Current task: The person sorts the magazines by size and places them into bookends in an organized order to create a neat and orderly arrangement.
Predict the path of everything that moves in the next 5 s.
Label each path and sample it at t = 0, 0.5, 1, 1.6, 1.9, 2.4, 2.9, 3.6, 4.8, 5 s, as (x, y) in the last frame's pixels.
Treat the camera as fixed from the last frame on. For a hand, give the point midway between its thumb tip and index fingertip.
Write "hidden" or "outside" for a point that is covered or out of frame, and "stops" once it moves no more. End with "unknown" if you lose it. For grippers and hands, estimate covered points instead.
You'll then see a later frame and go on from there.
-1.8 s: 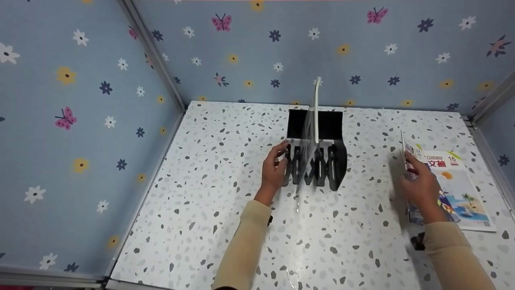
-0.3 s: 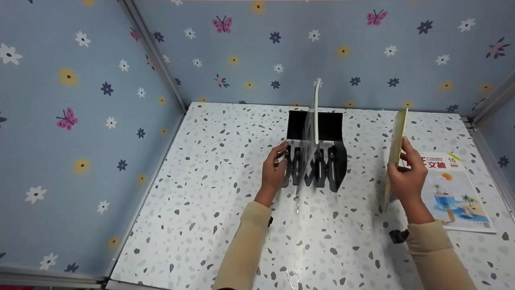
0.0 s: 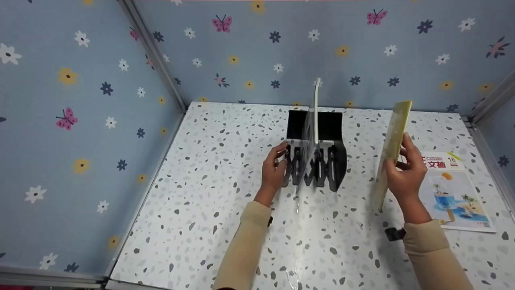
yellow book with red heart: (392, 151) (384, 136) (382, 126) (372, 109) (355, 111) (343, 113) (338, 116) (331, 122) (323, 127) (323, 127)
right hand: (391, 142) (388, 132) (389, 125) (378, 123) (358, 125) (344, 127) (338, 127) (329, 133) (319, 138) (317, 139)

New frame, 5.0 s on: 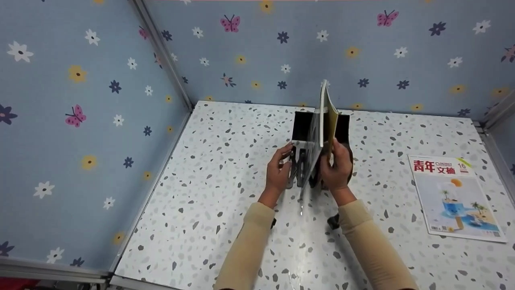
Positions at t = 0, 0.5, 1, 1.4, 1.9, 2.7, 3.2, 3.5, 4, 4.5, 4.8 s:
yellow book with red heart: (330, 130) (328, 132) (329, 134) (326, 135) (324, 135) (321, 138) (317, 141) (313, 143) (311, 144) (307, 145) (306, 145)
left hand: (284, 150) (284, 150) (284, 150) (284, 150) (286, 150) (285, 161) (283, 164) stops
right hand: (323, 142) (322, 146) (322, 151) (321, 151) (321, 151) (321, 153) (312, 157) (309, 158) (308, 158) (303, 159) (304, 160)

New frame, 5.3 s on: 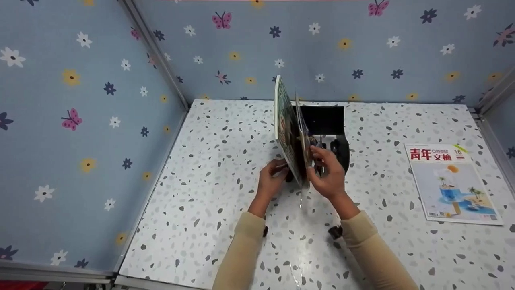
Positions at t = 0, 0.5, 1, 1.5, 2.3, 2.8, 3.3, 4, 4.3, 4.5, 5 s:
right hand: (306, 154) (328, 151) (373, 156) (398, 159) (410, 170) (411, 172) (406, 170) (408, 170) (407, 172) stops

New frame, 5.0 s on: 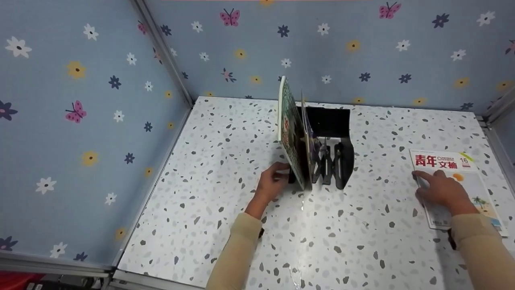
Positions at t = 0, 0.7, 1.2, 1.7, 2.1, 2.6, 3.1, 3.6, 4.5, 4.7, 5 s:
white magazine with red title and dark back cover: (458, 191) (458, 191) (459, 191) (462, 191) (463, 190) (464, 191) (463, 190) (463, 188) (447, 176) (444, 174) (443, 167)
right hand: (408, 179) (408, 178) (411, 174) (411, 176) (414, 173) (423, 170) (424, 168) (428, 166) (440, 160) stops

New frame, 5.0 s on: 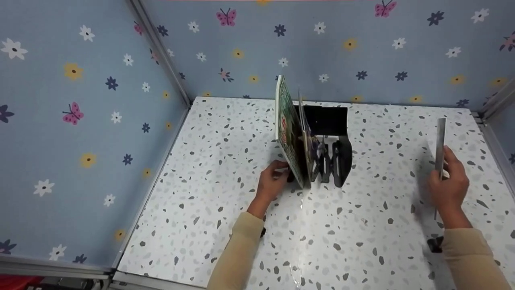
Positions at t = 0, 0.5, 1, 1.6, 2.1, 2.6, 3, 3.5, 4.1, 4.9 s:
white magazine with red title and dark back cover: (439, 164) (430, 148) (407, 137) (405, 121) (403, 100) (387, 99) (384, 95) (375, 106) (366, 114) (361, 121)
right hand: (436, 154) (429, 146) (420, 142) (419, 133) (413, 124) (393, 122) (388, 123) (377, 128) (367, 132) (362, 137)

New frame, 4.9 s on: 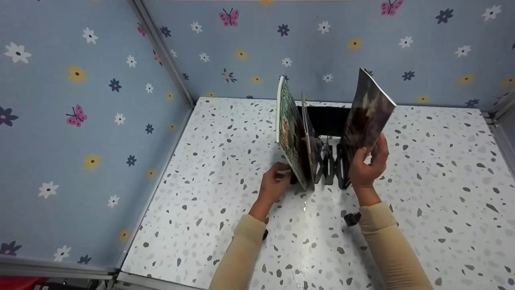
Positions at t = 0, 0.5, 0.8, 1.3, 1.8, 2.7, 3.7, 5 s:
white magazine with red title and dark back cover: (366, 122) (364, 126) (361, 129) (355, 132) (356, 137) (356, 138) (357, 134) (330, 136)
right hand: (367, 139) (365, 144) (362, 146) (359, 148) (361, 145) (364, 150) (362, 145) (334, 143)

